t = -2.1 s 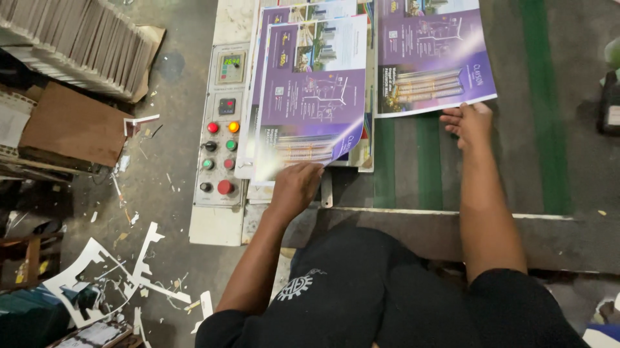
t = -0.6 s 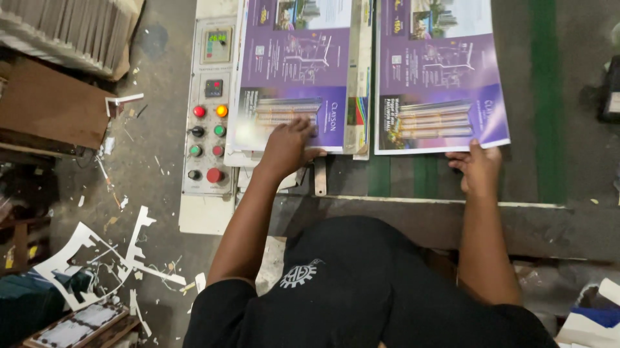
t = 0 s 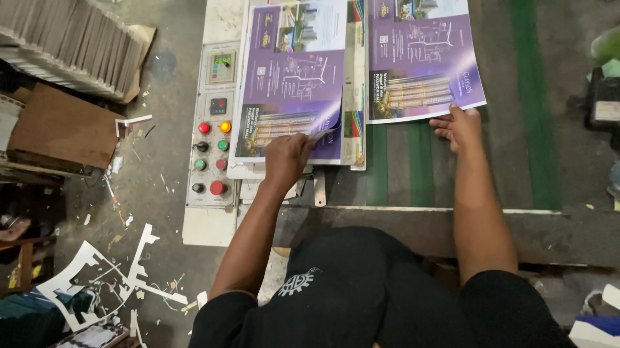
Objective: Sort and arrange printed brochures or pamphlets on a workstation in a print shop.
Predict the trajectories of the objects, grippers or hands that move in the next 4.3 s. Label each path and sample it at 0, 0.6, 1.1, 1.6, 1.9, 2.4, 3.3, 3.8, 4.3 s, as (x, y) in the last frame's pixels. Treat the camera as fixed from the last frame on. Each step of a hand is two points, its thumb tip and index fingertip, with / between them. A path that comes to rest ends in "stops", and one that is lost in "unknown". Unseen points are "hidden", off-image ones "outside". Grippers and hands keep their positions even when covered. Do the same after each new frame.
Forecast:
purple printed brochure sheet: (421, 44) (396, 3) (396, 3) hidden hidden hidden hidden hidden hidden
purple printed brochure sheet: (294, 78) (311, 98) (417, 104) (425, 103) (423, 71) (419, 55) hidden hidden hidden
purple printed brochure sheet: hidden (244, 94) (244, 94) (295, 87) (293, 92) (338, 121) (435, 142) (415, 96) (390, 149)
purple printed brochure sheet: hidden hidden hidden hidden hidden (257, 94) (285, 120) (288, 133) (304, 147)
left hand: (311, 141)/(307, 144) (371, 184)/(366, 172) (314, 175)/(302, 143) (303, 158)/(301, 159) (299, 159)/(299, 153) (377, 208)/(374, 196) (310, 136)/(310, 135) (315, 190)/(317, 181) (360, 193)/(355, 185)
right hand: (453, 105)/(448, 105) (377, 167)/(364, 165) (473, 179)/(470, 175) (469, 172)/(463, 172) (468, 140)/(462, 138) (393, 192)/(385, 190) (478, 217)/(477, 213) (461, 172)/(455, 170) (388, 182)/(381, 187)

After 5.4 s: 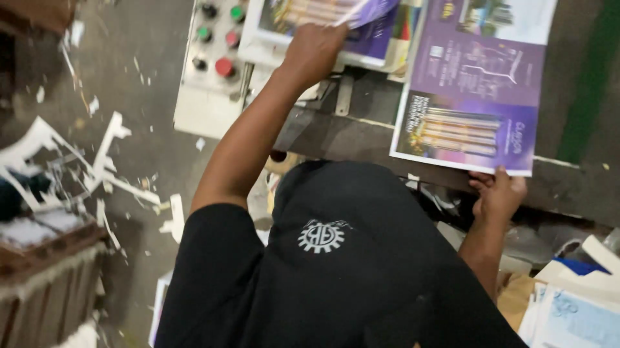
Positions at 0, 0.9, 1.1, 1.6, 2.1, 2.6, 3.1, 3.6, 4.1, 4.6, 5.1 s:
purple printed brochure sheet: (477, 72) outside outside hidden hidden hidden hidden hidden hidden hidden hidden
purple printed brochure sheet: (329, 12) (374, 21) (373, 34) (494, 79) (484, 85) (497, 42) outside stops
left hand: (336, 41)/(339, 34) (376, 132)/(383, 122) (376, 148)/(379, 134) (198, 65)/(186, 61) (201, 66)/(197, 63) (201, 66)/(194, 60) (190, 70)/(187, 73) (192, 62)/(193, 68) (166, 54)/(167, 53) (195, 29)/(199, 31) (189, 28)/(206, 51)
right hand: (504, 166)/(507, 158) (428, 143)/(429, 129) (407, 134)/(401, 130) (514, 170)/(517, 162) (497, 177)/(495, 172) (513, 131)/(503, 136) (527, 147)/(523, 143) (532, 137)/(529, 131) (530, 131)/(527, 127) (528, 139)/(527, 134) (518, 149)/(519, 144)

